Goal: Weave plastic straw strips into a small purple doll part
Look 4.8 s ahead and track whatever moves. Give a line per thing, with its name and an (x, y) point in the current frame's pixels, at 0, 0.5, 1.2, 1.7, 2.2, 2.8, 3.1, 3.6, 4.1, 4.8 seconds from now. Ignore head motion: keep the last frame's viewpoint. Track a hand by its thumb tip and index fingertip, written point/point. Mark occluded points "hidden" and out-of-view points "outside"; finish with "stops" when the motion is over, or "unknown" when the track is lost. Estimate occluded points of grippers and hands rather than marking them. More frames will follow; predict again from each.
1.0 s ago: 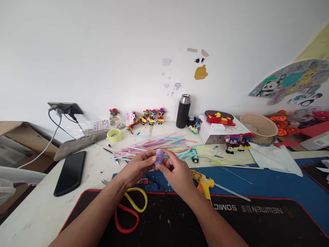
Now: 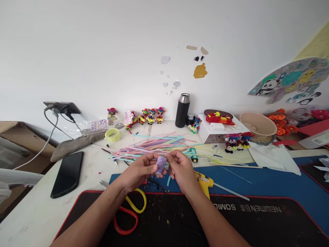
small purple woven doll part: (161, 164) (160, 161) (160, 161) (157, 156) (157, 157) (157, 155) (157, 156) (159, 158) (161, 162) (163, 164)
left hand: (160, 167)/(162, 161) (161, 164)/(160, 158) (160, 163)/(160, 158) (162, 161)/(157, 152) (164, 162)/(157, 153) (161, 160)/(156, 152) (162, 161)/(157, 152) (164, 163)/(159, 152) (168, 170)/(164, 155) (167, 172)/(166, 156)
right hand: (165, 153)/(167, 160) (167, 152)/(168, 157) (167, 151)/(168, 158) (168, 150)/(170, 162) (164, 153)/(166, 162) (170, 150)/(170, 165) (171, 148)/(173, 165) (168, 151)/(162, 155) (167, 152)/(165, 162) (167, 152)/(165, 161)

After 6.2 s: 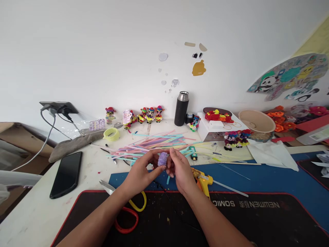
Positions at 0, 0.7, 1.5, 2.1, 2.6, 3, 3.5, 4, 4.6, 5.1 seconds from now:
small purple woven doll part: (163, 160) (170, 173) (168, 165) (164, 159) (164, 161) (158, 161) (156, 159) (152, 154) (156, 158) (155, 162)
left hand: (164, 166)/(166, 151) (172, 180)/(175, 167) (170, 171)/(173, 158) (163, 162)/(164, 154) (165, 164)/(167, 154) (167, 164)/(168, 156) (164, 160)/(167, 152) (155, 152)/(157, 149) (155, 154)/(157, 153) (156, 154)/(156, 160)
right hand: (170, 146)/(166, 156) (171, 148)/(162, 154) (175, 144)/(162, 155) (170, 146)/(163, 158) (167, 149)/(161, 156) (166, 149)/(160, 156) (167, 148)/(163, 157) (161, 153)/(159, 161) (159, 155)/(157, 164) (159, 156)/(160, 168)

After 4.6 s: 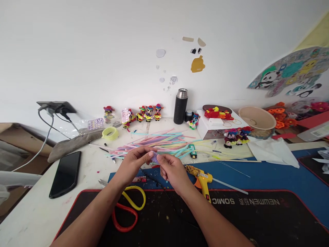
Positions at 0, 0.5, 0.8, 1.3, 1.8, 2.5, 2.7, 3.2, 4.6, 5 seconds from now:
left hand: (154, 152)/(156, 152) (154, 153)/(154, 158) (156, 151)/(155, 155) (156, 151)/(156, 156) (156, 153)/(156, 158) (159, 154)/(157, 155) (158, 154)/(156, 156) (155, 155)/(156, 156) (159, 156)/(157, 154) (158, 157)/(159, 146)

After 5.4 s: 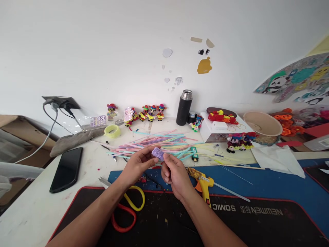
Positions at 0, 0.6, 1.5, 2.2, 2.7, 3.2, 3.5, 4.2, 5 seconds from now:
left hand: (160, 159)/(161, 147) (160, 159)/(160, 153) (161, 158)/(159, 157) (161, 158)/(160, 157) (157, 155)/(158, 150) (155, 154)/(156, 148) (154, 153)/(156, 149) (157, 156)/(157, 149) (156, 160)/(160, 156)
right hand: (163, 152)/(163, 163) (163, 152)/(162, 163) (163, 152)/(163, 165) (162, 153)/(162, 167) (159, 155)/(156, 161) (159, 156)/(158, 155) (158, 157)/(158, 155) (163, 152)/(160, 155) (158, 158)/(159, 160)

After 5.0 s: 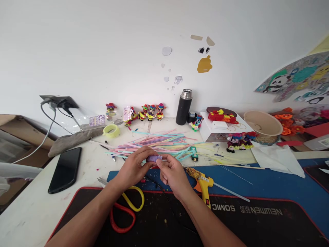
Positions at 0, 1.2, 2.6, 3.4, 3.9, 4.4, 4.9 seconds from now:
left hand: (155, 160)/(159, 156) (155, 159)/(158, 150) (150, 153)/(154, 147) (152, 156)/(156, 150) stops
right hand: (157, 158)/(158, 160) (157, 157)/(159, 162) (158, 156)/(155, 167) (153, 160)/(153, 166) (154, 160)/(154, 167) (157, 157)/(158, 171) (155, 158)/(158, 169)

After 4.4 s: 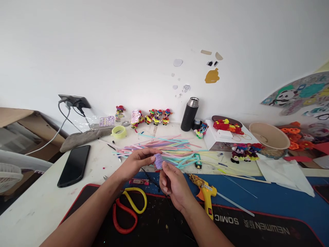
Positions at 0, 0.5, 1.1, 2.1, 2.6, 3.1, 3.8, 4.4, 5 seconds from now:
left hand: (157, 158)/(161, 152) (158, 157)/(161, 153) (158, 157)/(161, 154) (159, 157)/(161, 159) (157, 156)/(161, 154) (156, 154)/(160, 154) (157, 155)/(161, 154) (156, 155)/(161, 155) (161, 159)/(159, 161)
right hand: (163, 160)/(163, 174) (161, 161)/(162, 173) (163, 160)/(164, 174) (158, 164)/(158, 167) (161, 161)/(160, 172) (164, 159)/(163, 175) (162, 161)/(162, 175) (162, 162)/(162, 175) (160, 163)/(157, 171)

